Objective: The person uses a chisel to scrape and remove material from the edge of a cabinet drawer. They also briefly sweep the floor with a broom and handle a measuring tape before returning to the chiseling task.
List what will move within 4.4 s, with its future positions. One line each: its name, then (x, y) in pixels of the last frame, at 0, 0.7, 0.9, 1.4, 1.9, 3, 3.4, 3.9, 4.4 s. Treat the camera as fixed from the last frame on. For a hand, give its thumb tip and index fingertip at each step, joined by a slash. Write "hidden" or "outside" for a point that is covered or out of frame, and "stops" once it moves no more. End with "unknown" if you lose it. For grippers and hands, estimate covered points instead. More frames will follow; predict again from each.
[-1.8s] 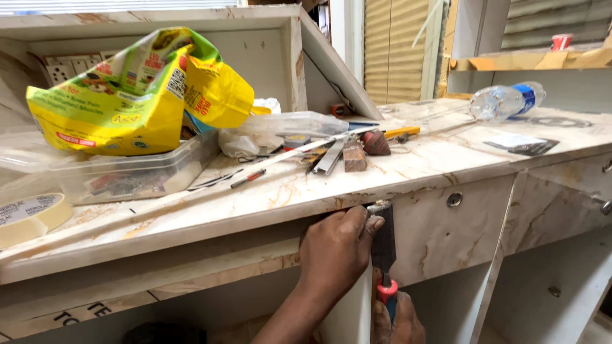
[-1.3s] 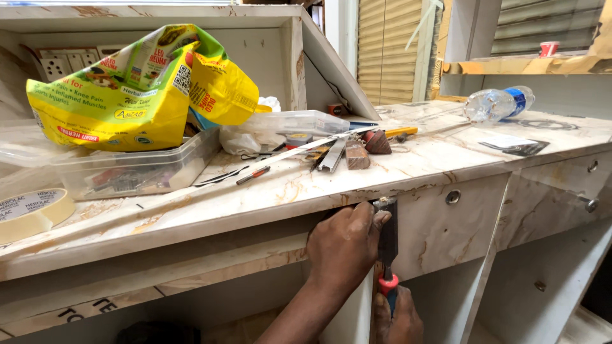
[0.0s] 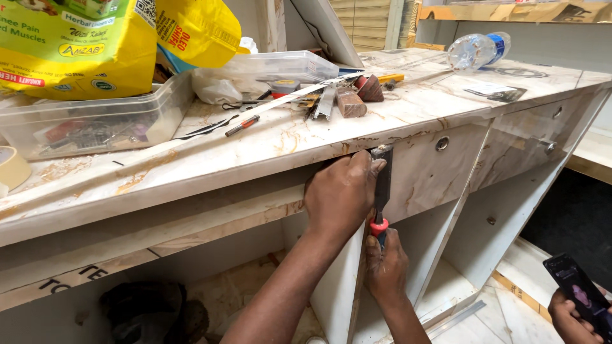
chisel with red and blue handle: (380, 203) (378, 205) (378, 204) (390, 205) (387, 246) (380, 225) (371, 208) stops
left hand: (379, 164)/(362, 174) (380, 166)/(363, 174) (383, 163)/(363, 173) (394, 169)/(366, 175) (386, 142)/(397, 130) (381, 191)/(357, 179) (381, 175)/(358, 170) (381, 174)/(357, 168) (376, 173)/(356, 173)
right hand: (370, 238)/(377, 229) (369, 238)/(378, 229) (368, 238)/(378, 229) (381, 239)/(384, 232) (381, 279)/(380, 271) (376, 263)/(379, 255) (367, 243)/(372, 235) (365, 240)/(375, 230) (365, 239)/(377, 228)

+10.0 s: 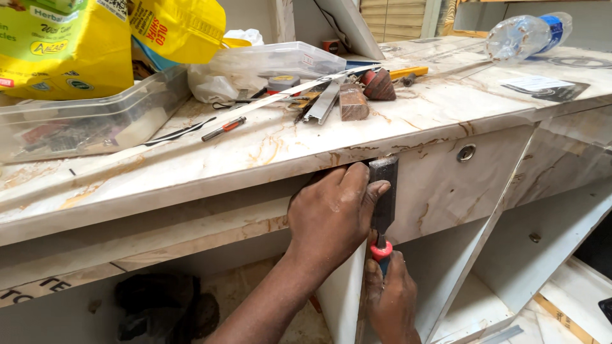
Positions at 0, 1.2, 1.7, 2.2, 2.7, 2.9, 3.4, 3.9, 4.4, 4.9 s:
chisel with red and blue handle: (382, 226) (380, 224) (381, 224) (378, 225) (379, 224) (381, 224) (379, 222) (387, 221) (391, 254) (402, 258)
left hand: (386, 186)/(361, 187) (383, 182)/(359, 187) (385, 184)/(360, 188) (379, 189)/(358, 191) (382, 183)/(361, 187) (384, 184)/(364, 185) (383, 185)/(362, 187) (388, 191)/(358, 192) (395, 201)/(383, 180) (382, 146)/(383, 142)
right hand: (371, 262)/(384, 250) (369, 262)/(382, 248) (370, 262)/(384, 252) (369, 261)/(389, 249) (367, 259)/(381, 248) (368, 259)/(382, 249) (369, 261)/(387, 248) (378, 256)/(393, 248) (382, 291)/(390, 280) (392, 297)/(399, 292)

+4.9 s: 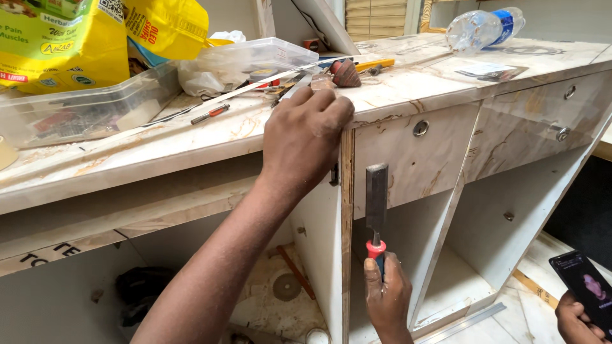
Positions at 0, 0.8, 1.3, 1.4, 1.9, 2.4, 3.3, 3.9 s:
chisel with red and blue handle: (377, 227) (358, 237) (358, 239) (357, 241) (360, 236) (360, 224) (361, 216) (362, 217)
left hand: (341, 117)/(341, 114) (347, 231)/(331, 224) (352, 220)/(334, 223) (352, 222)/(334, 225) (353, 215)/(336, 221) (352, 206)/(336, 214) (350, 199)/(335, 208) (349, 199)/(340, 204)
right hand: (369, 260)/(376, 258) (355, 264)/(362, 253) (355, 262)/(359, 258) (356, 262)/(360, 257) (358, 258)/(364, 252) (358, 249)/(364, 245) (358, 244)/(367, 237) (357, 242)/(366, 235)

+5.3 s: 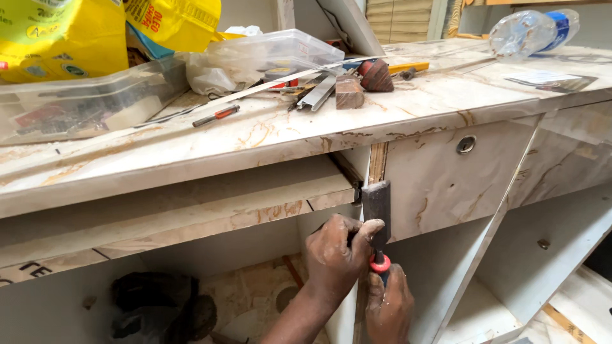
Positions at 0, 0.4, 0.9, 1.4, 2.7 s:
chisel with red and blue handle: (379, 244) (369, 248) (358, 253) (355, 246) (360, 238)
left hand: (375, 222)/(361, 229) (370, 221)/(353, 230) (362, 217)/(343, 195) (361, 207)/(344, 193) (349, 225)/(334, 219)
right hand: (372, 274)/(386, 261) (356, 289)/(377, 270) (340, 294)/(366, 271) (339, 286)/(362, 267) (343, 281)/(369, 260)

